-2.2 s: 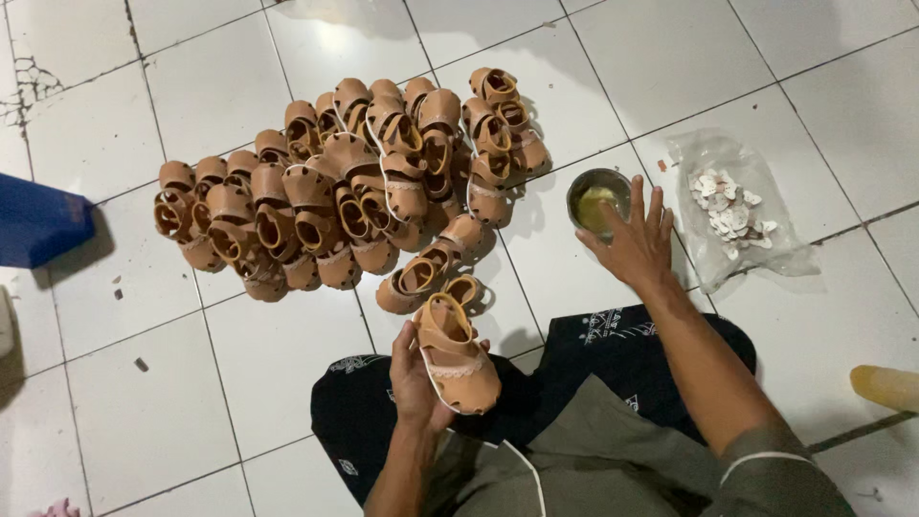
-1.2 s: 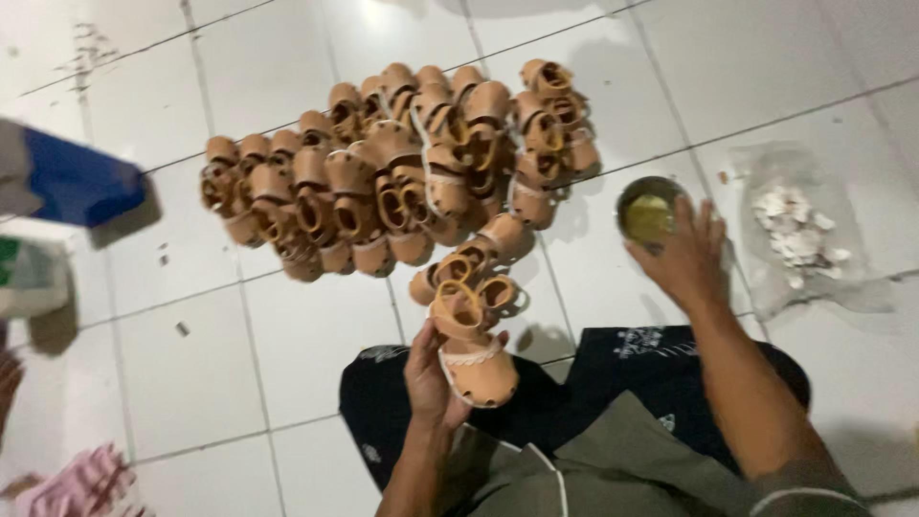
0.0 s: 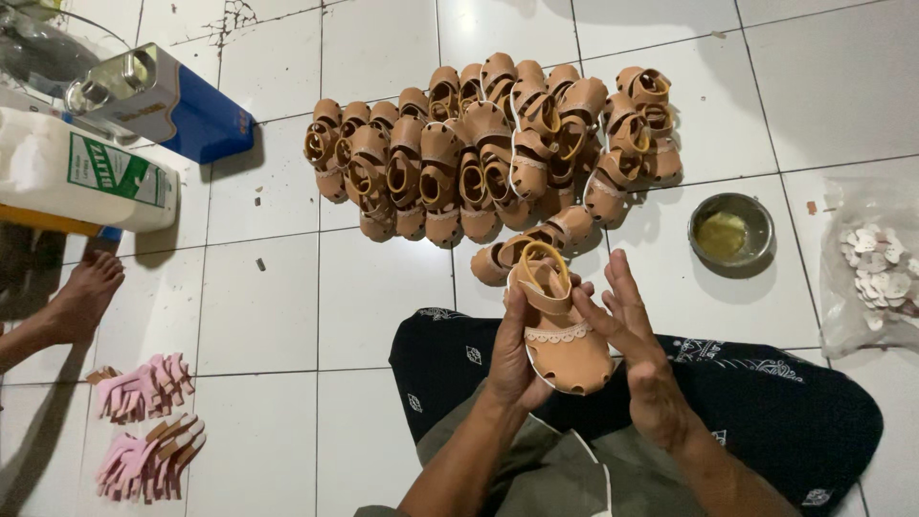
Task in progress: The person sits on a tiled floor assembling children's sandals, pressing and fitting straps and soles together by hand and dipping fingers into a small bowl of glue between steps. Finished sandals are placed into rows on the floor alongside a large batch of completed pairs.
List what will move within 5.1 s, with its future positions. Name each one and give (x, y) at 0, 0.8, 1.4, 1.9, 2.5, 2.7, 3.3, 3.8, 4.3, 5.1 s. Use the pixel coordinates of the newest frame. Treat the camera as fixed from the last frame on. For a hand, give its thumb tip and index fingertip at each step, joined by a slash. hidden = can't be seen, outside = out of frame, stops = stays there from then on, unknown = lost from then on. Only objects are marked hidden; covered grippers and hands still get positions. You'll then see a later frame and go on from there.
tan child's sandal with lace trim: (560, 325) (565, 317) (567, 329) (561, 320) (515, 305) (426, 286) (354, 314) stops
tan child's sandal with lace trim: (550, 285) (550, 285) (550, 285) (550, 285) (550, 285) (550, 285) (537, 290) (564, 331) (566, 329) (543, 324)
left hand: (509, 291)/(553, 266) (530, 289)/(537, 263) (544, 291)/(553, 272) (503, 284)/(544, 272) (493, 308)/(504, 298) (405, 293)/(413, 287) (333, 328)/(322, 336) (526, 284)/(570, 287) (540, 300)/(545, 281) (515, 284)/(551, 276)
right hand: (653, 367)/(578, 296) (590, 394)/(587, 299) (622, 396)/(598, 307) (582, 375)/(607, 301) (592, 345)/(613, 292) (591, 327)/(618, 281) (546, 297)/(551, 253) (591, 341)/(591, 281) (586, 330)/(618, 274) (697, 252)/(728, 230)

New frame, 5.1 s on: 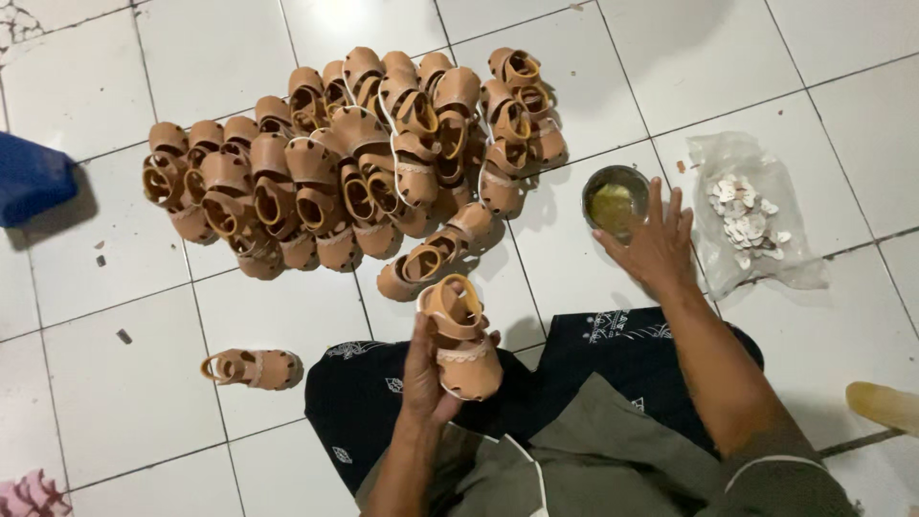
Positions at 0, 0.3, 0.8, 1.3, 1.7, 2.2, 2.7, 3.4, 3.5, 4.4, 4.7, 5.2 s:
tan child's sandal with lace trim: (254, 369) (254, 369) (254, 369) (254, 369) (254, 369) (254, 369) (254, 369) (254, 369) (254, 369) (254, 369) (254, 369) (225, 390)
tan child's sandal with lace trim: (461, 340) (448, 322) (439, 325) (434, 355) (432, 392) (431, 390) (417, 407) (433, 388) (436, 384) (393, 384) (344, 368) (301, 377)
left hand: (419, 315)/(457, 293) (408, 310)/(439, 284) (398, 307)/(431, 282) (395, 327)/(434, 286) (392, 346)/(428, 301) (408, 339)/(427, 298) (411, 337)/(421, 303) (407, 336)/(432, 305) (411, 335)/(429, 302) (423, 341)/(402, 311) (245, 371)/(216, 410) (232, 408)/(211, 417)
right hand: (593, 232)/(617, 203) (589, 226)/(611, 208) (593, 238)/(611, 228) (568, 395)/(495, 323) (569, 422)/(470, 346) (532, 442)/(473, 340) (517, 421)/(474, 337) (558, 354)/(477, 328) (555, 356)/(472, 333) (457, 393)/(471, 290) (422, 368)/(428, 270) (388, 369)/(389, 271)

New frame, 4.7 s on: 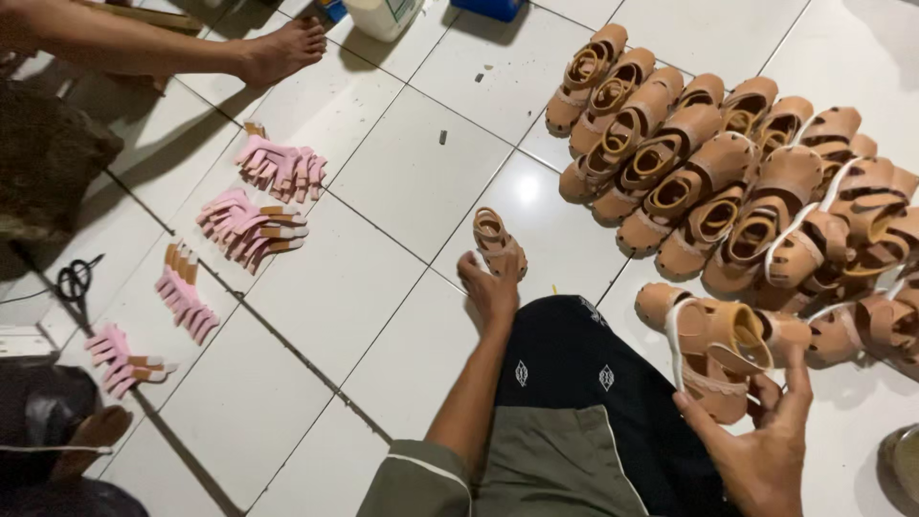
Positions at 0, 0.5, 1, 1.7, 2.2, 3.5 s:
tan child's sandal with lace trim: (498, 243) (485, 241) (446, 313) (493, 345) (488, 319) (219, 432)
tan child's sandal with lace trim: (717, 356) (689, 332) (639, 410) (591, 451) (544, 396) (265, 451)
left hand: (515, 245)/(467, 247) (488, 260)/(458, 246) (384, 294)/(428, 270) (418, 335)/(475, 306) (426, 311)/(480, 287) (198, 435)/(214, 434)
right hand: (684, 401)/(795, 347) (664, 373)/(758, 312) (634, 472)/(710, 359) (580, 499)/(657, 406) (538, 440)/(602, 359) (568, 351)/(574, 308)

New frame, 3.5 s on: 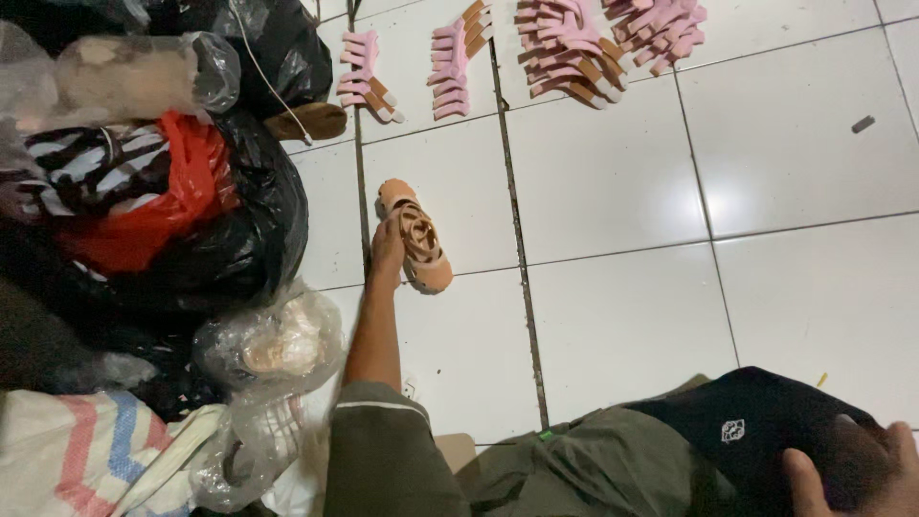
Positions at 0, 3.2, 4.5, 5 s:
tan child's sandal with lace trim: (402, 213) outside outside outside
tan child's sandal with lace trim: (425, 261) outside outside outside
left hand: (395, 203)/(396, 209) outside outside outside
right hand: (801, 454)/(853, 426) outside outside outside

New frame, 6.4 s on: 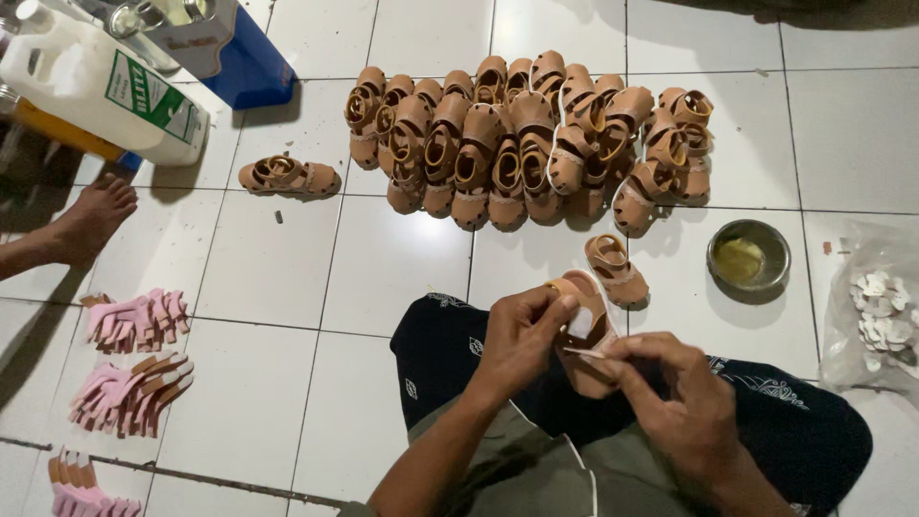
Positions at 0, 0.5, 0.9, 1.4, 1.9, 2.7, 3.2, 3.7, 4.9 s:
tan child's sandal with lace trim: (586, 333) (579, 325) (587, 329) (587, 319) (564, 321) (533, 308) (555, 313) (558, 329) (563, 329)
left hand: (571, 297)/(571, 320) (573, 311)/(573, 327) (582, 315)/(579, 332) (538, 283)/(544, 291) (534, 270)/(558, 269) (506, 259)/(545, 263) (517, 263)/(554, 256) (517, 282)/(555, 269) (536, 278)/(552, 282)
right hand: (613, 372)/(638, 340) (615, 355)/(633, 316) (609, 340)/(630, 309) (597, 349)/(640, 289) (589, 314)/(637, 264) (715, 265)/(745, 268) (677, 340)/(622, 295) (651, 352)/(582, 295) (600, 382)/(589, 307)

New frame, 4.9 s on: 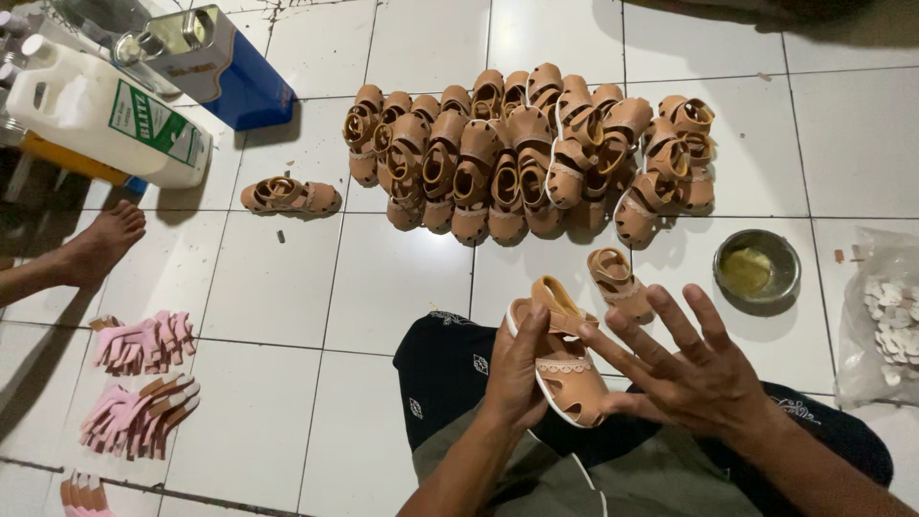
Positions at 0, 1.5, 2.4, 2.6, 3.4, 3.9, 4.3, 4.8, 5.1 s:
tan child's sandal with lace trim: (561, 355) (528, 273) stops
tan child's sandal with lace trim: (620, 284) (610, 296) (607, 354) (600, 342) (609, 362) (609, 367) (613, 362) (572, 347) (558, 339)
left hand: (533, 304)/(550, 305) (575, 277)/(562, 262) (619, 311)/(599, 309) (592, 295)/(590, 300) (622, 332)/(605, 312) (631, 343)/(612, 315) (599, 316)/(619, 311) (547, 301)/(574, 294) (527, 290)/(555, 284)
right hand: (600, 410)/(587, 333) (610, 331)/(644, 283) (633, 371)/(643, 353) (638, 392)/(660, 370) (655, 382)/(677, 321) (655, 383)/(676, 329) (651, 361)/(677, 308) (719, 274)/(748, 261) (723, 277)/(746, 276)

